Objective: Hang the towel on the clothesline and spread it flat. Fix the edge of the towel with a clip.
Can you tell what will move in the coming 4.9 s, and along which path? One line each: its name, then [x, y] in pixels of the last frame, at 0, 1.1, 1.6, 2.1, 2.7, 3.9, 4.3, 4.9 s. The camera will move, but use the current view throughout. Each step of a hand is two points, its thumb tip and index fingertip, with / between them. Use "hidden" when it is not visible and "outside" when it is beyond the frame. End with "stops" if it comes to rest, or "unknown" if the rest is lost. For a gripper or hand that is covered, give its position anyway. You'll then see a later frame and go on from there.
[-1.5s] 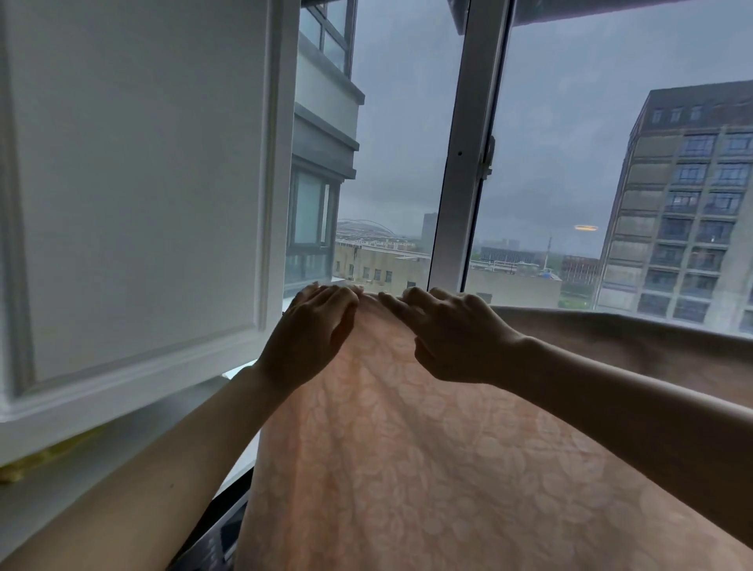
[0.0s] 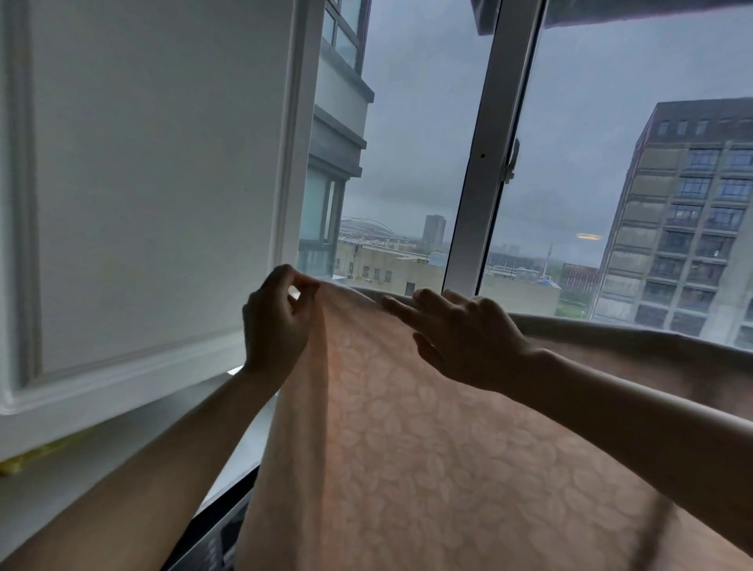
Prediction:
pink leaf-patterned towel: [482, 441] [485, 447] [482, 439] [490, 465] outside stops
left hand: [313, 283]/[311, 291] [337, 316]/[339, 318] [309, 283]/[310, 285] [322, 348]/[322, 347] [220, 486]/[238, 463] unknown
right hand: [412, 330]/[390, 291] [400, 287]/[406, 294] [399, 255]/[409, 265] [381, 301]/[385, 295] [362, 427]/[350, 387] outside outside outside

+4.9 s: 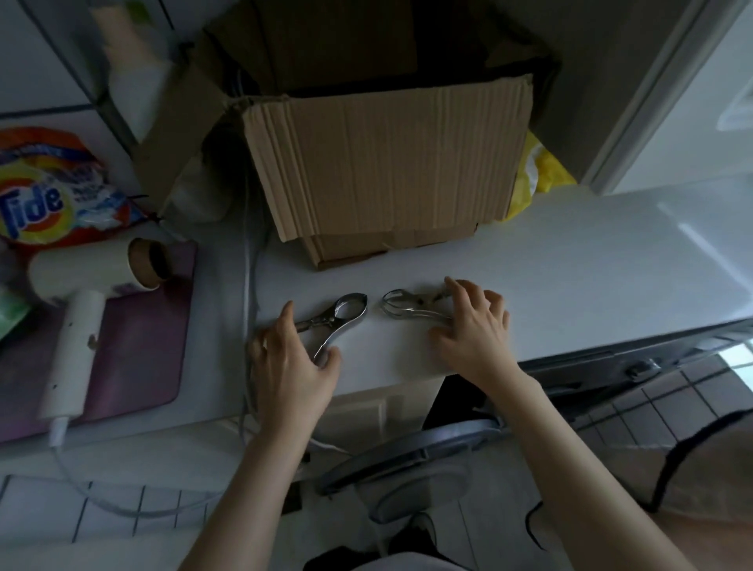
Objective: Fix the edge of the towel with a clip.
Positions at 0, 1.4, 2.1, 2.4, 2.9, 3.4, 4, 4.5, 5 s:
metal spring clip: [333, 321] [446, 381] outside hidden hidden hidden hidden hidden hidden
metal spring clip: [416, 304] [538, 427] outside hidden hidden hidden hidden hidden hidden
left hand: [332, 347]/[286, 304] [434, 408]/[422, 349] outside unknown
right hand: [435, 328]/[448, 275] [531, 471]/[593, 431] outside unknown

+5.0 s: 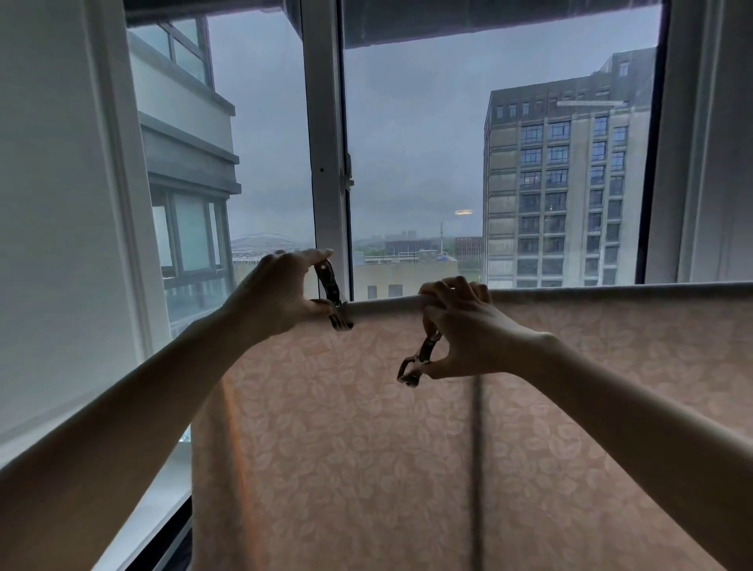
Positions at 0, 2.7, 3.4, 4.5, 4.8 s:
metal spring clip: [419, 360] outside outside outside outside
left hand: [335, 312]/[329, 245] [752, 283]/outside outside outside outside
right hand: [418, 371]/[434, 336] outside outside outside outside

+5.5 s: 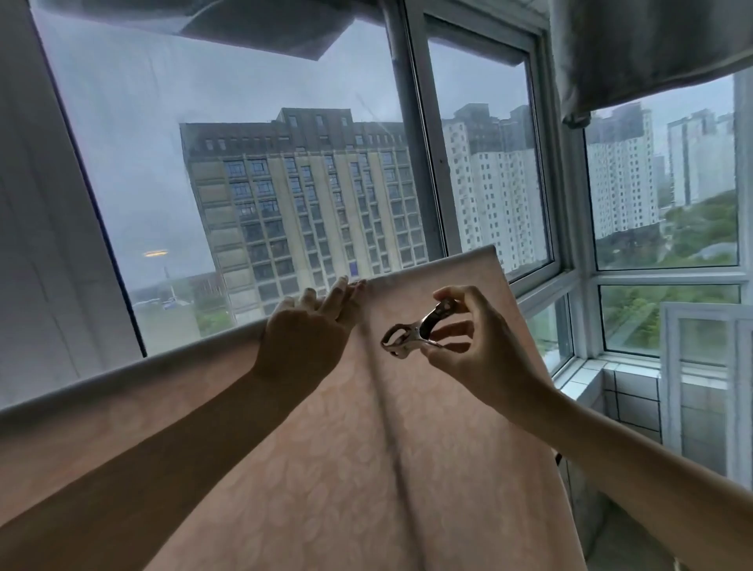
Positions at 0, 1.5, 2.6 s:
metal spring clip: [415, 334] [473, 252] hidden
left hand: [335, 316]/[353, 281] [434, 268]/[418, 268] [400, 280]/[385, 276]
right hand: [416, 349]/[431, 296] [489, 260]/[479, 209] [442, 257]/[422, 219]

